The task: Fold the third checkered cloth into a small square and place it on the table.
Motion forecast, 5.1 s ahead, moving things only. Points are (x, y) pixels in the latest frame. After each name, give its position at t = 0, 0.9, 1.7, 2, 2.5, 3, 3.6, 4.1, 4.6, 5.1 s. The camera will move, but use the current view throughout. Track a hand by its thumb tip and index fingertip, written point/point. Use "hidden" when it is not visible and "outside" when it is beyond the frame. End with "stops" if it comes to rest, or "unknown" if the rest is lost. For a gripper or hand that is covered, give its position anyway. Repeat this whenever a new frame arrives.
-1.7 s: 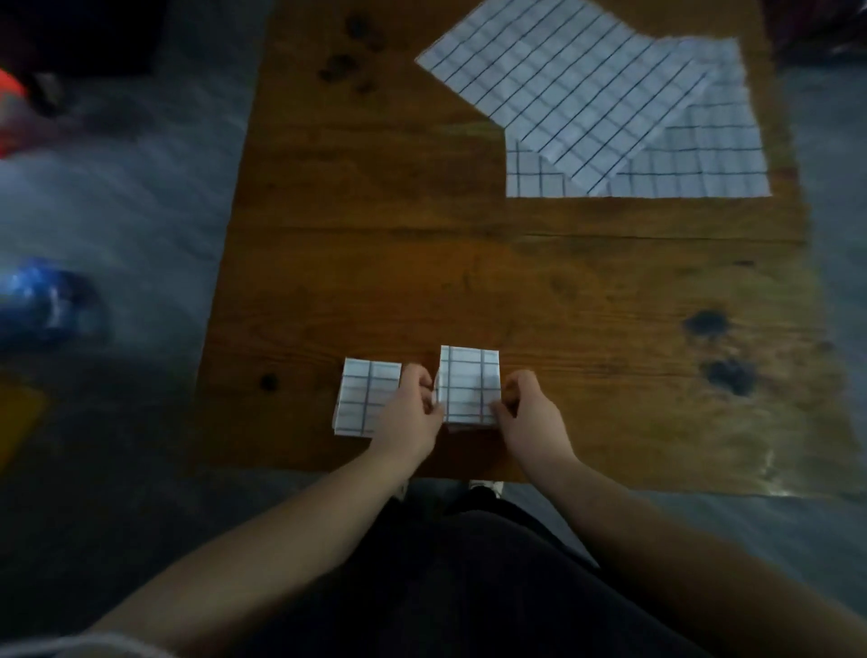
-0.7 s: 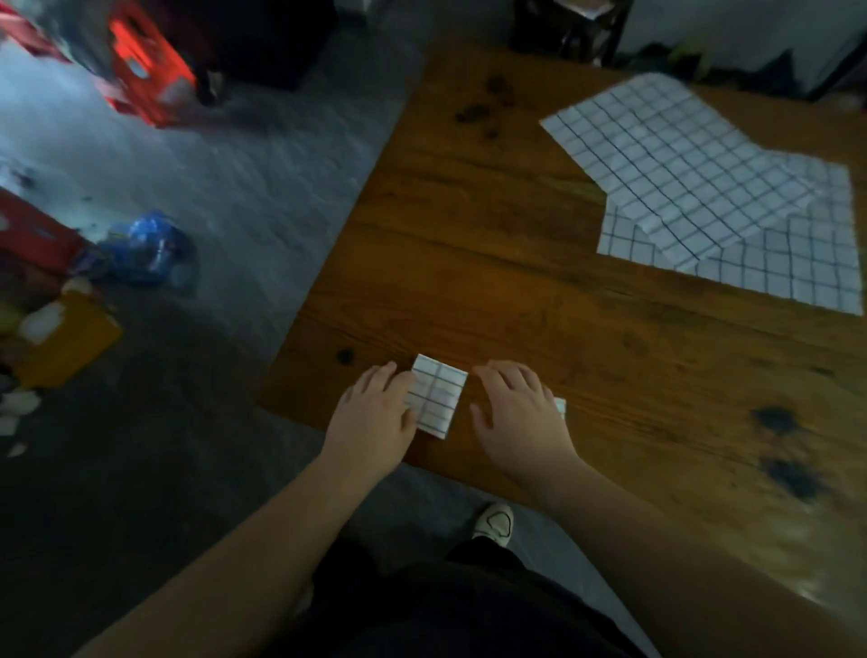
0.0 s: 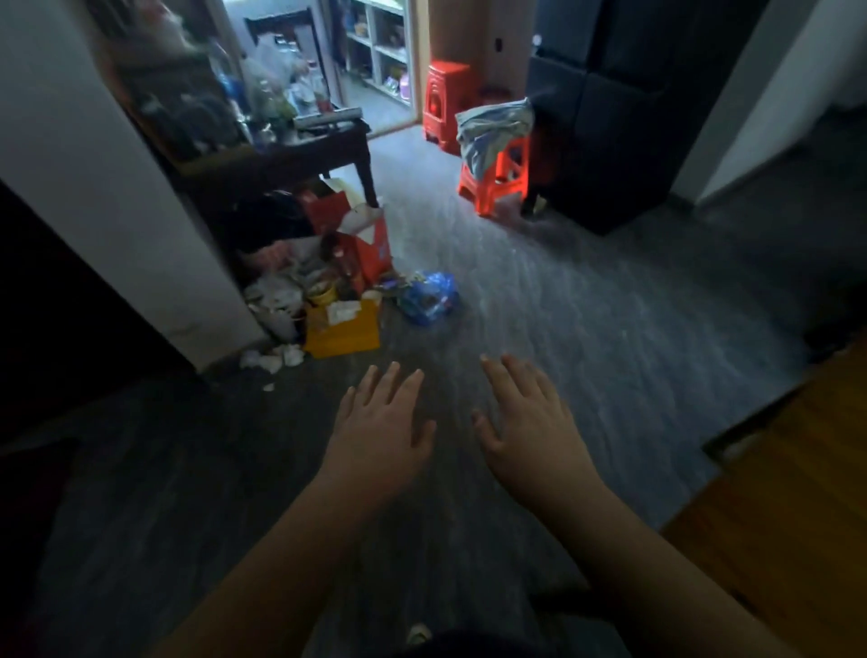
left hand: (433, 410)/(416, 355) (597, 170)/(596, 142) (825, 120)/(841, 106) outside outside outside outside outside outside outside
right hand: (472, 408)/(486, 350) (629, 172)/(645, 156) (846, 129)/outside outside outside outside outside outside outside outside

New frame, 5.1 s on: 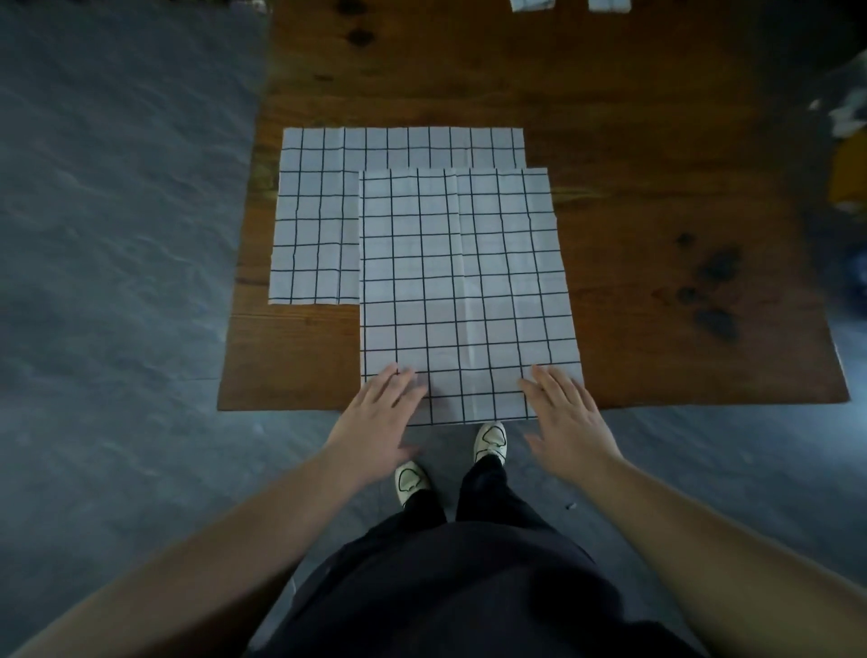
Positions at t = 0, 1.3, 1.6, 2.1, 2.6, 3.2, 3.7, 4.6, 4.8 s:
left hand: (423, 443)/(422, 378) (376, 276)/(387, 262) (390, 212)/(393, 205) (416, 279)/(421, 241) (446, 375)/(449, 330) (392, 369)/(382, 325) (451, 371)/(448, 327) (412, 349)/(414, 322) (439, 337)/(445, 315)
right hand: (527, 428)/(523, 374) (582, 288)/(572, 283) (552, 222)/(546, 233) (526, 257)/(520, 237) (467, 373)/(463, 329) (530, 369)/(538, 329) (463, 376)/(466, 332) (510, 349)/(504, 334) (491, 338)/(485, 329)

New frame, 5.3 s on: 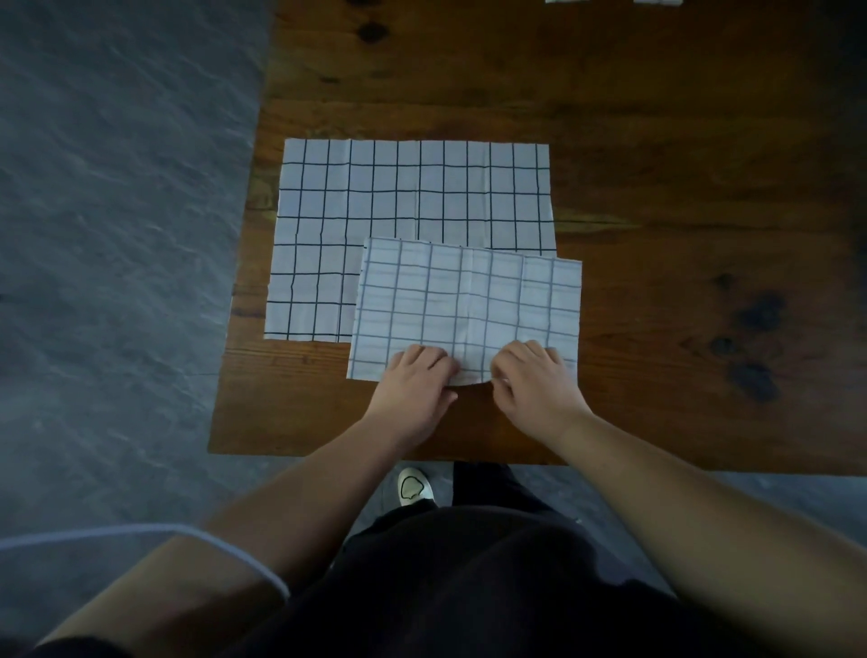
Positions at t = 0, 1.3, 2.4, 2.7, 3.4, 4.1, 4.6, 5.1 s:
white checkered cloth: (466, 312) (466, 406) hidden hidden hidden hidden hidden hidden
left hand: (454, 390)/(454, 368) (602, 253)/(594, 259) unknown
right hand: (499, 378)/(498, 381) (602, 325)/(620, 248) unknown

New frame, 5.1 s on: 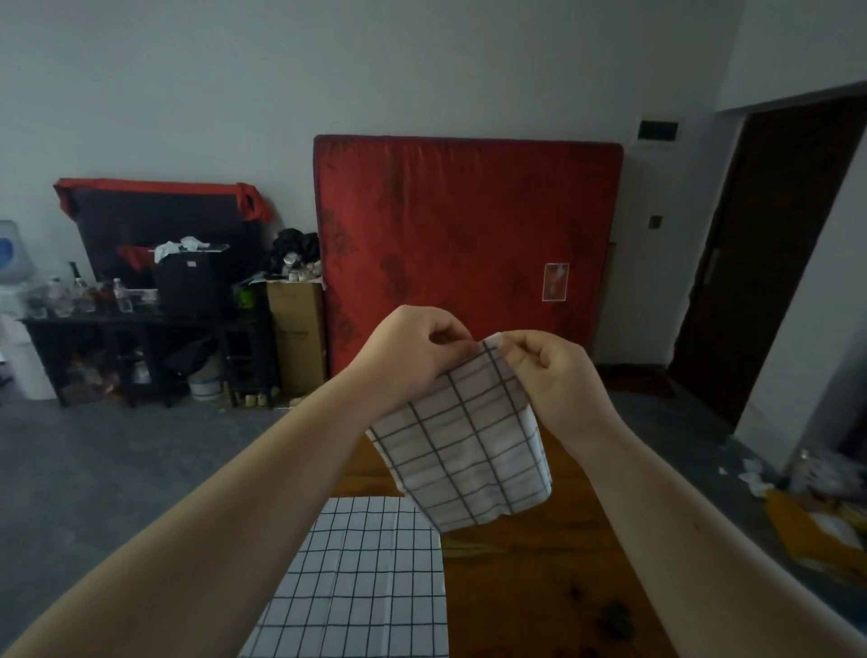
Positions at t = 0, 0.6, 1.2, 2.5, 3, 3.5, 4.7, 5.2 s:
white checkered cloth: (463, 437) (459, 451) (470, 451) (451, 436) (410, 397) (392, 383) (452, 458) (450, 452)
left hand: (480, 341)/(474, 349) (476, 337)/(474, 345) (476, 326)/(483, 335) (476, 328)/(482, 336) (399, 283)/(405, 288) (406, 296)/(411, 302) (473, 395)/(469, 391) (456, 375)/(465, 355)
right hand: (504, 341)/(487, 341) (478, 347)/(463, 362) (492, 352)/(477, 365) (476, 347)/(466, 367) (496, 384)/(483, 402) (485, 379)/(474, 369) (478, 393)/(473, 386) (493, 390)/(493, 377)

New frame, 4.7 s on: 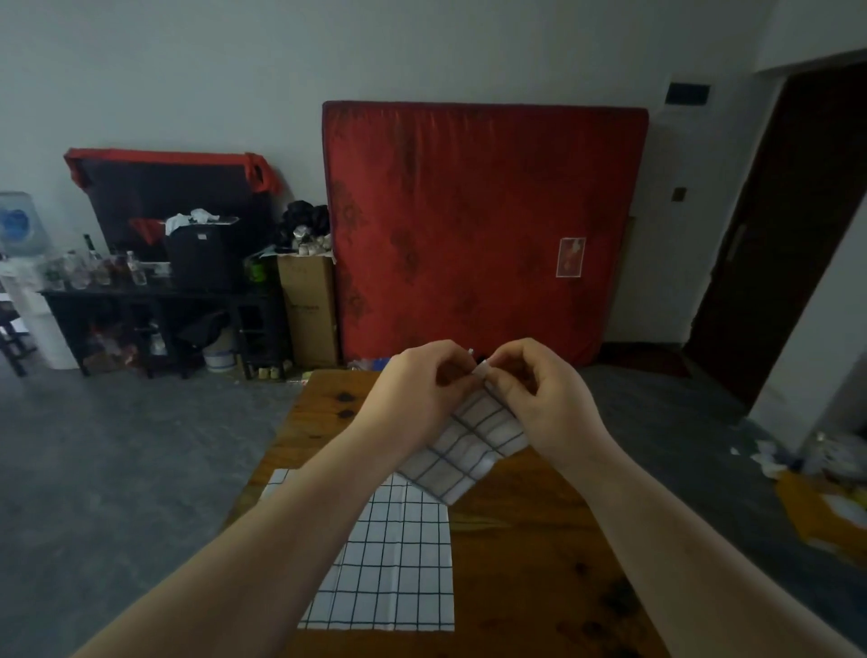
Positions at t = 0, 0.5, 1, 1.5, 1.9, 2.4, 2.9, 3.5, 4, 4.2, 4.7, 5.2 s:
white checkered cloth: (461, 438) (459, 432) (484, 423) (460, 418) (491, 449) (475, 444) (503, 403) (470, 436) (506, 411) (498, 408) (481, 397) (496, 434)
left hand: (484, 374)/(479, 369) (466, 352)/(476, 331) (488, 346)/(492, 351) (460, 328)/(466, 339) (502, 358)/(503, 365) (487, 374)/(489, 380) (417, 404)/(423, 410) (496, 368)/(494, 384) (434, 400)/(441, 407) (454, 387)/(462, 379) (454, 350)/(464, 354) (492, 358)/(499, 359)
right hand: (489, 371)/(484, 365) (505, 369)/(505, 355) (522, 367)/(515, 370) (562, 356)/(551, 356) (503, 367)/(506, 374) (493, 363)/(485, 368) (541, 323)/(529, 329) (502, 351)/(492, 358) (548, 332)/(538, 336) (534, 334)/(523, 339) (509, 367)/(498, 363) (499, 377)/(497, 366)

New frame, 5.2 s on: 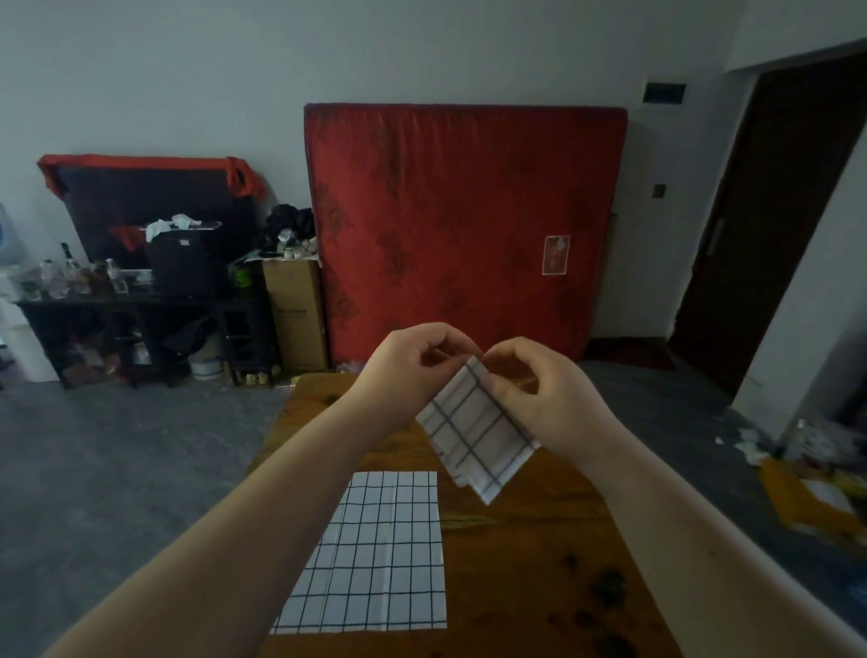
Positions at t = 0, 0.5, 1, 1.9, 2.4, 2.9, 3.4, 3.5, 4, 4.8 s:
white checkered cloth: (477, 430) (496, 411) (495, 416) (493, 421) (514, 429) (585, 443) (569, 426) (555, 436) (417, 449) (727, 558)
left hand: (471, 355)/(478, 355) (463, 369)/(455, 361) (458, 365)/(468, 362) (473, 363)/(481, 379) (508, 368)/(515, 374) (581, 366)/(590, 376) (553, 355)/(558, 365) (543, 362)/(550, 375) (405, 367)/(411, 375) (731, 511)/(713, 481)
right hand: (479, 373)/(476, 362) (506, 359)/(498, 365) (509, 363)/(495, 363) (507, 368)/(489, 382) (525, 372)/(510, 391) (588, 382)/(580, 408) (612, 418)/(599, 430) (592, 407)/(573, 417) (454, 427)/(443, 452) (777, 546)/(762, 564)

